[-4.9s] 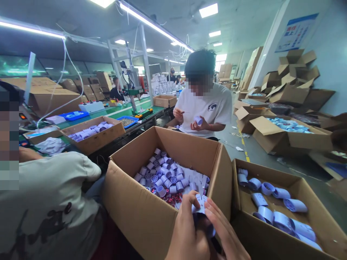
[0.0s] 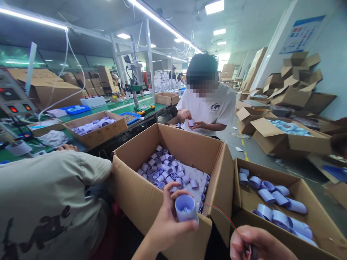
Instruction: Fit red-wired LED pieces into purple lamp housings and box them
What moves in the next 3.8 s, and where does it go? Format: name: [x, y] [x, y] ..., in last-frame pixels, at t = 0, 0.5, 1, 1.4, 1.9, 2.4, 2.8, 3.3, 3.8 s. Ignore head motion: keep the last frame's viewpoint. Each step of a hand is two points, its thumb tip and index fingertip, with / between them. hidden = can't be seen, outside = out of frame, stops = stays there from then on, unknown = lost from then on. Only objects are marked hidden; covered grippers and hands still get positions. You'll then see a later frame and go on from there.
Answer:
purple lamp housing: [186, 209] [188, 217] [195, 222] [193, 225] [188, 217] [194, 215] [199, 214] [210, 208] [210, 208]
red-wired LED piece: hidden hidden [208, 233] [203, 226] [197, 216] [210, 223] hidden hidden hidden
left hand: [190, 216]/[179, 188] [184, 235]/[195, 202] [196, 231]/[204, 204] [198, 232]/[205, 203] [194, 235]/[196, 199] [208, 233]/[193, 189] [206, 224]/[202, 190] [214, 224]/[205, 200] [209, 223]/[204, 203]

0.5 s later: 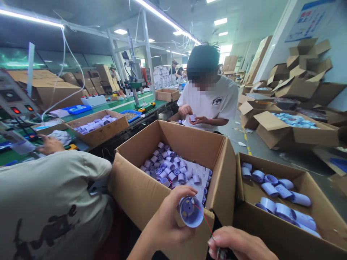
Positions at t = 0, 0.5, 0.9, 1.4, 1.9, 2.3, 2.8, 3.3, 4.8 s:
purple lamp housing: [191, 211] [198, 215] [196, 218] [192, 211] [199, 209] [203, 209] [213, 203] [213, 203] [246, 179]
red-wired LED piece: hidden [210, 226] [204, 219] [198, 210] [211, 216] hidden hidden hidden hidden
left hand: [186, 228]/[197, 196] [198, 224]/[205, 198] [200, 225]/[206, 198] [195, 228]/[197, 193] [210, 226]/[194, 184] [207, 218]/[203, 185] [215, 217]/[206, 194] [210, 216]/[205, 197] [185, 189]/[185, 185]

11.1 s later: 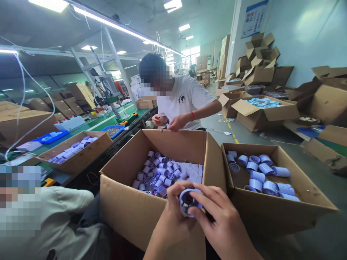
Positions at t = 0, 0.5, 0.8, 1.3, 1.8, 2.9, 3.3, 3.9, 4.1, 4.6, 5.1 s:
purple lamp housing: [190, 202] [192, 203] [193, 203] [195, 208] [202, 202] [199, 207] [197, 210] [201, 203] [205, 191] [202, 193] [203, 199]
left hand: [196, 210]/[186, 192] [192, 212]/[182, 185] [191, 207]/[183, 186] [191, 215]/[192, 190] [197, 208]/[198, 187] [198, 214]/[191, 191] [198, 216]/[191, 194] [199, 209]/[192, 188] [200, 205]/[196, 184] [198, 205]/[191, 185] [196, 205]/[194, 192]
right hand: [194, 206]/[189, 194] [196, 210]/[190, 194] [198, 209]/[191, 196] [201, 212]/[192, 199] [206, 206]/[198, 195] [203, 211]/[196, 199] [203, 213]/[196, 200] [205, 209]/[201, 194] [207, 201]/[205, 184] [207, 203]/[201, 189] [207, 206]/[204, 191]

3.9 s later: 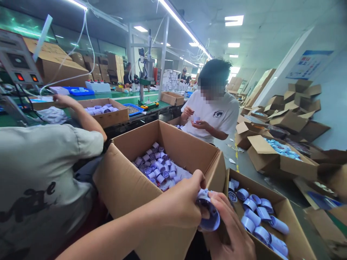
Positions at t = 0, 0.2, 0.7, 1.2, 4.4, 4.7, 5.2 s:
purple lamp housing: [208, 211] [214, 202] [211, 203] [209, 208] hidden hidden hidden
purple lamp housing: hidden hidden hidden hidden [185, 172] [204, 183] [196, 204]
red-wired LED piece: hidden hidden hidden hidden hidden [211, 197] [201, 209]
left hand: [203, 215]/[203, 193] [208, 211]/[210, 191] [202, 211]/[203, 190] [199, 210]/[204, 197] [188, 178]/[187, 179] [212, 195]/[208, 198] [202, 197]/[198, 203]
right hand: [207, 218]/[213, 202] [209, 212]/[216, 195] [208, 214]/[215, 198] [207, 216]/[215, 201] unknown

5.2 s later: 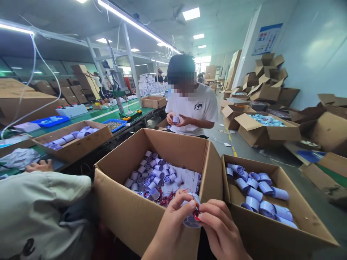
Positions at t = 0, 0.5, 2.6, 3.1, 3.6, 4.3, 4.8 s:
purple lamp housing: [191, 211] [182, 205] [169, 212] [173, 222] [175, 218] [180, 223] [184, 225]
red-wired LED piece: [197, 215] [191, 215] hidden hidden hidden hidden [183, 222]
left hand: [194, 202]/[194, 208] [186, 203]/[185, 210] [173, 219]/[162, 197] [182, 216]/[167, 206] [179, 219]/[170, 206] [185, 226]/[174, 209] [186, 252]/[173, 208]
right hand: [206, 219]/[198, 222] [197, 220]/[191, 219] unknown

